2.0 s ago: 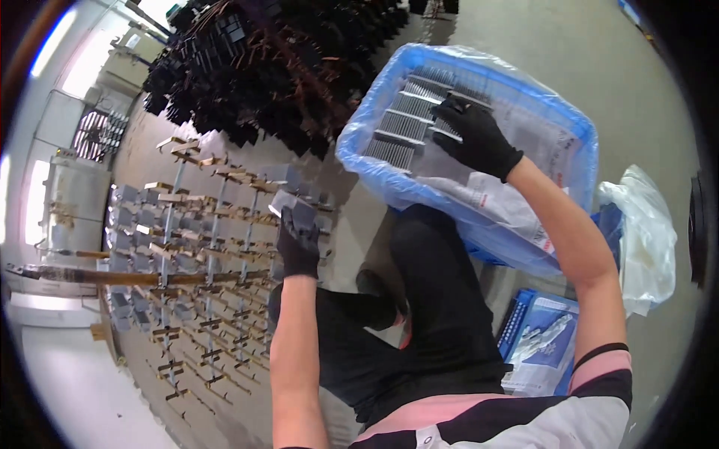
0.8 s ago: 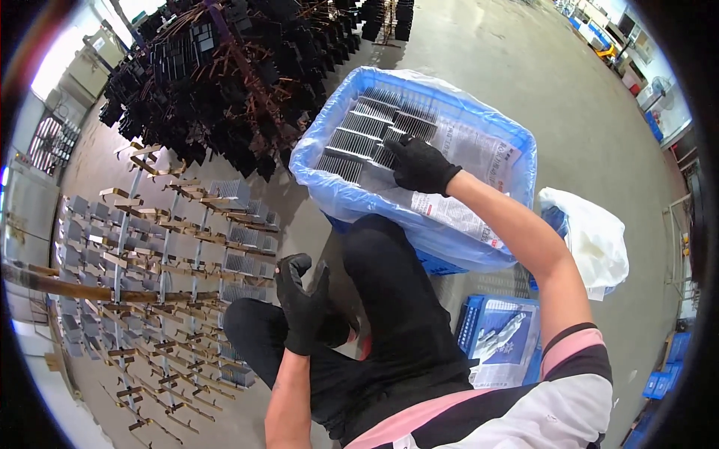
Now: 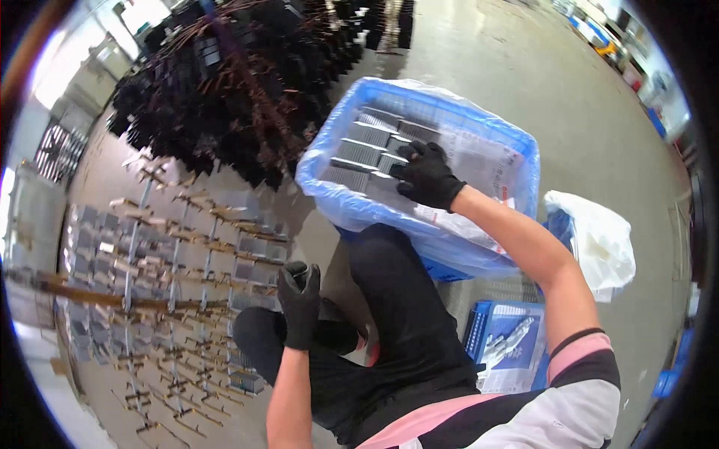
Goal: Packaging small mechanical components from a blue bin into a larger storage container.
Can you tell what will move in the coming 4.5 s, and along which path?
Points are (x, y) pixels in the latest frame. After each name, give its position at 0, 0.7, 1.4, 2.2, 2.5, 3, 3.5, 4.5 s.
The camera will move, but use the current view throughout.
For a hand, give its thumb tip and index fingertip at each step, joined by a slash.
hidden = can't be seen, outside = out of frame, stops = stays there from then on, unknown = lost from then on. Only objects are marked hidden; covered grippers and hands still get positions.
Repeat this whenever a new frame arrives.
silver finned heat sink: (238, 204) (247, 198) (254, 192) (289, 192) (334, 176) (415, 147) (387, 186) (390, 191)
left hand: (313, 270)/(302, 271) (252, 202)/(249, 203) (254, 194)/(245, 219) (293, 209)/(295, 204) (327, 206)/(309, 205) (408, 235)/(389, 198) (398, 247)/(386, 218) (395, 256)/(385, 228)
right hand: (407, 188)/(397, 171) (398, 186)/(385, 167) (394, 184)/(383, 169) (409, 171)/(404, 152) (395, 186)/(381, 151) (432, 164)/(426, 110) (398, 207)/(376, 174) (407, 210)/(388, 183)

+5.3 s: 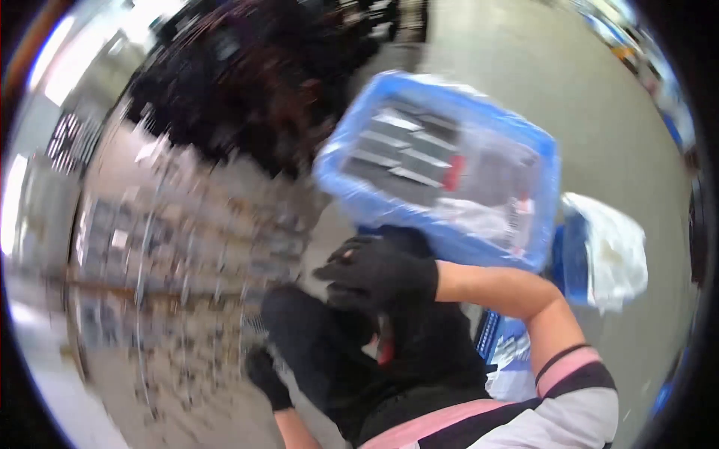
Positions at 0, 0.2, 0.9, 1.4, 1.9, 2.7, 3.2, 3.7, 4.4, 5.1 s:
silver finned heat sink: hidden hidden (267, 364) (270, 359) (274, 356) (276, 367) (266, 342) (502, 138) hidden hidden
left hand: (263, 353)/(264, 346) (287, 350)/(292, 349) (268, 366)/(271, 370) (267, 356)/(269, 358) (272, 354)/(272, 369) (280, 370)/(282, 385) (295, 364)/(273, 371) (298, 320)/(289, 308) (303, 304)/(292, 296) (289, 356)/(290, 360)
right hand: (349, 289)/(331, 269) (352, 279)/(337, 266) (339, 262)/(330, 254) (340, 259)/(331, 251) (339, 262)/(333, 253) (332, 271)/(323, 260) (301, 377)/(284, 320) (496, 160)/(498, 118) (492, 134)/(482, 118) (478, 134)/(471, 114)

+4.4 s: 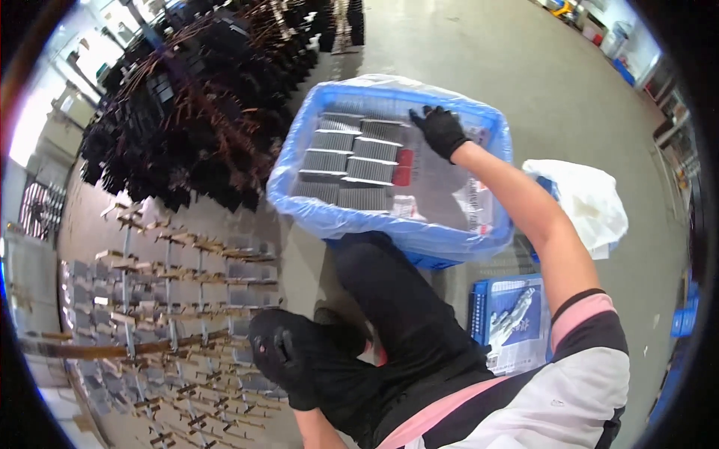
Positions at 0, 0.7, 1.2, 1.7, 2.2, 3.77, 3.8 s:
silver finned heat sink: hidden hidden (272, 380) (266, 373) (267, 378) (416, 140) (416, 140)
left hand: (285, 338)/(272, 333) (289, 390)/(292, 394) (276, 376)/(279, 384) (275, 375)/(271, 371) (269, 379)/(274, 387) (295, 333)/(266, 331) (294, 333)/(266, 332)
right hand: (425, 126)/(411, 114) (407, 131)/(395, 114) (306, 299)/(291, 292) (308, 292)/(293, 285) (305, 295)/(292, 286) (428, 154)/(413, 132) (428, 155)/(413, 133)

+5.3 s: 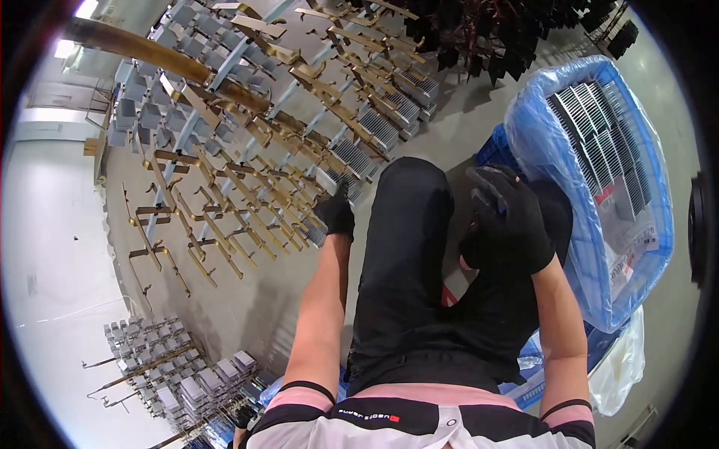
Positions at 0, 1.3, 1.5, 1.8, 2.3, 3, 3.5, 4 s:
silver finned heat sink: (335, 184) (343, 210) (319, 218) (544, 171) (611, 190) hidden hidden (626, 202)
left hand: (342, 187)/(335, 192) (349, 231)/(334, 230) (343, 246)/(322, 236) (453, 247)/(448, 211) (433, 215)/(438, 195) (343, 199)/(345, 201) (363, 188)/(353, 178) (530, 194)/(534, 173)
right hand: (480, 200)/(474, 174) (479, 210)/(477, 181) (425, 280)/(446, 209) (545, 255)/(598, 186) (612, 215)/(622, 189) (619, 199)/(633, 175) (487, 221)/(483, 196) (460, 199)/(458, 177)

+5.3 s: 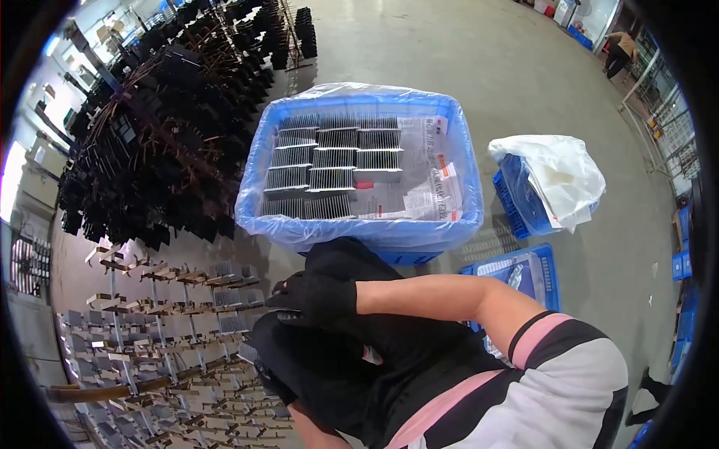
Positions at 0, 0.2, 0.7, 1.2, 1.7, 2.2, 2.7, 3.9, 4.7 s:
silver finned heat sink: (249, 352) (252, 353) (248, 294) (372, 185) (374, 178) (257, 271) (257, 271) (257, 271) hidden
silver finned heat sink: hidden hidden hidden hidden hidden (235, 320) (225, 344) (243, 328) (373, 190)
left hand: (260, 370)/(257, 361) (265, 373)/(264, 364) (308, 334)/(276, 331) (297, 328)/(273, 324) (293, 325)/(276, 324) (278, 361)/(283, 361) (247, 331)/(244, 339) (259, 331)/(261, 338) (287, 316)/(262, 315)
right hand: (284, 320)/(269, 304) (288, 322)/(271, 300) (297, 319)/(280, 228) (391, 196)/(368, 171) (392, 196)/(367, 170) (316, 268)/(296, 250) (277, 322)/(262, 313) (280, 303)/(264, 288) (387, 195)/(362, 153)

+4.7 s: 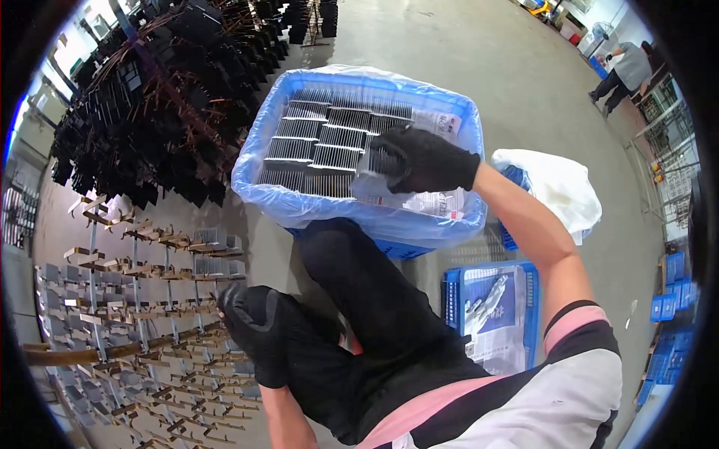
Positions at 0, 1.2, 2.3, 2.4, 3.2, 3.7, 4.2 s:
silver finned heat sink: (380, 174) hidden hidden hidden hidden hidden (381, 191)
silver finned heat sink: hidden hidden (266, 389) (266, 382) (279, 379) (227, 362) (407, 102)
left hand: (270, 294)/(244, 291) (268, 365)/(273, 363) (270, 386)/(272, 396) (271, 379)/(273, 389) (297, 379)/(289, 379) (253, 383)/(216, 387) (289, 309)/(261, 300)
right hand: (391, 183)/(372, 135) (335, 242)/(311, 225) (284, 292)/(272, 288) (289, 286)/(277, 282) (289, 287)/(276, 282) (284, 376)/(240, 331) (421, 124)/(420, 86)

